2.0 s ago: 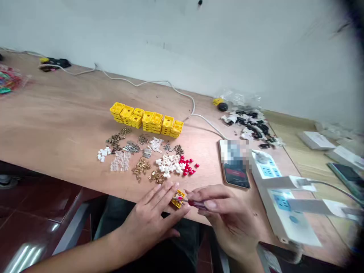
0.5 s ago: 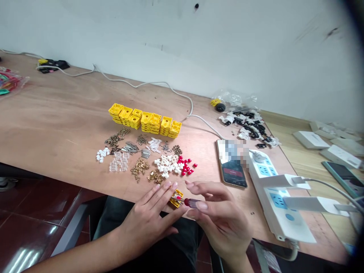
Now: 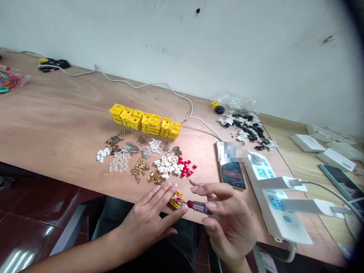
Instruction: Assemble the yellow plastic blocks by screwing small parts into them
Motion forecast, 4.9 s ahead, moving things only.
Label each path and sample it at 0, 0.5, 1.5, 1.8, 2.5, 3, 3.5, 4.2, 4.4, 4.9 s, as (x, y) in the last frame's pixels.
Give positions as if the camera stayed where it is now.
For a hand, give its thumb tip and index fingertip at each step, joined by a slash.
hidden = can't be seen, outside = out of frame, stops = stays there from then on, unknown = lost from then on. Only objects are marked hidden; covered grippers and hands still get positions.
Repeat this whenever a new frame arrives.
screwdriver with purple and red handle: (194, 205) (193, 203) (191, 205) (191, 205) (189, 205) (193, 210) (195, 213) (193, 211) (192, 208) (191, 205)
left hand: (176, 228)/(189, 204) (178, 228)/(186, 203) (176, 224)/(183, 203) (177, 225)/(186, 203) (176, 223)/(185, 204) (176, 223)/(186, 204) (177, 222)/(186, 203) (175, 220)/(185, 203) (176, 221)/(186, 204) (174, 217)/(188, 204)
right hand: (204, 215)/(206, 209) (196, 209)/(201, 205) (184, 213)/(202, 219) (188, 210)/(203, 221) (194, 212)/(192, 212) (191, 218)/(205, 222) (190, 222)/(208, 225) (192, 214)/(204, 224) (191, 219)/(203, 221) (194, 213)/(200, 213)

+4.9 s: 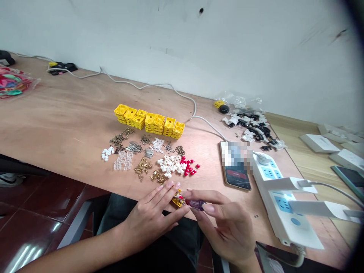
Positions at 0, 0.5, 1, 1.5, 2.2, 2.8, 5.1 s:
screwdriver with purple and red handle: (193, 203) (195, 206) (196, 204) (196, 204) (193, 200) (222, 175) (208, 165)
yellow plug housing with red button: (179, 199) (179, 199) (179, 199) (179, 199) (178, 200) (179, 196) (184, 187)
right hand: (196, 212)/(201, 210) (192, 211)/(209, 217) (191, 209)/(208, 213) (197, 208)/(206, 207) (193, 204)/(206, 201) (218, 173)/(221, 161) (192, 230)/(180, 187)

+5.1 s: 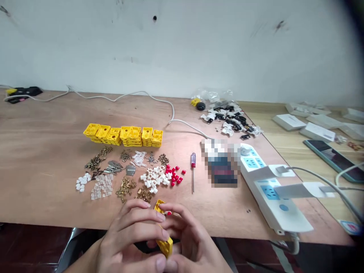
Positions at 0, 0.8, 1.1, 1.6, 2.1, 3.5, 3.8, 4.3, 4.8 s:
yellow cover plate with round hole: (166, 246) (169, 213) (167, 214) (168, 212) (167, 214) (163, 234) (160, 239) (160, 241) (160, 237)
right hand: (171, 269)/(160, 207) (164, 221)/(163, 203) (163, 222)/(162, 203) (163, 221)/(162, 204) (163, 226)/(162, 202) (172, 235)/(162, 234) (173, 237)/(162, 236) (162, 269)/(160, 236) (161, 248)/(158, 227)

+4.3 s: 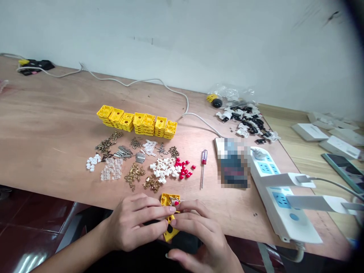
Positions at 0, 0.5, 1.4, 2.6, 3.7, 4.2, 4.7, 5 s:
screwdriver with purple and red handle: (203, 166) (203, 166) (203, 166) (203, 166) (211, 172) (206, 132) (208, 125) (177, 134)
yellow cover plate with round hole: (170, 229) (169, 226) (176, 203) (174, 205) (175, 204) (176, 204) (176, 201) (175, 200)
left hand: (167, 234)/(170, 225) (167, 230)/(166, 224) (169, 211)/(173, 207) (170, 215)/(172, 212) (173, 222)/(183, 210) (174, 218)/(183, 208) (173, 215)/(181, 206) (172, 213)/(181, 204)
right hand: (170, 255)/(171, 224) (169, 236)/(168, 216) (180, 210)/(174, 198) (181, 204)/(172, 201) (208, 153)/(204, 153) (212, 129)/(206, 121) (209, 124)/(213, 109) (179, 135)/(175, 123)

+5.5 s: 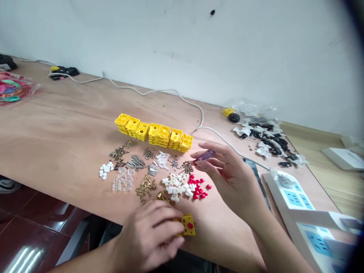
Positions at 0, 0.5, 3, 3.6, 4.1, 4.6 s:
screwdriver with purple and red handle: (201, 159) (215, 218) (232, 257) (230, 258) (241, 229) (217, 224)
left hand: (181, 235)/(184, 227) (173, 220)/(174, 211) (173, 239)/(178, 238) (168, 240)/(176, 235) (180, 247)/(187, 226) (188, 242)/(194, 229)
right hand: (201, 163)/(197, 147) (224, 221)/(238, 208) (241, 260)/(283, 267) (236, 262)/outside (236, 232)/(269, 229) (218, 229)/(231, 218)

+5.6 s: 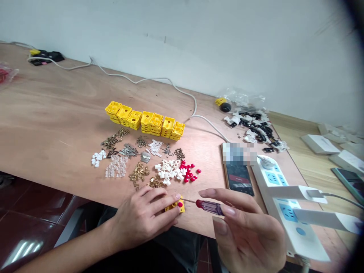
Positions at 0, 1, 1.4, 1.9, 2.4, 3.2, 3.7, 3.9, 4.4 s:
right hand: (211, 213)/(223, 211) (209, 211)/(217, 217) (216, 214)/(220, 224) (209, 211)/(220, 222) (204, 209)/(221, 220) (196, 206)/(217, 214) (196, 208)/(214, 210) (199, 209)/(211, 207) (202, 207)/(218, 207)

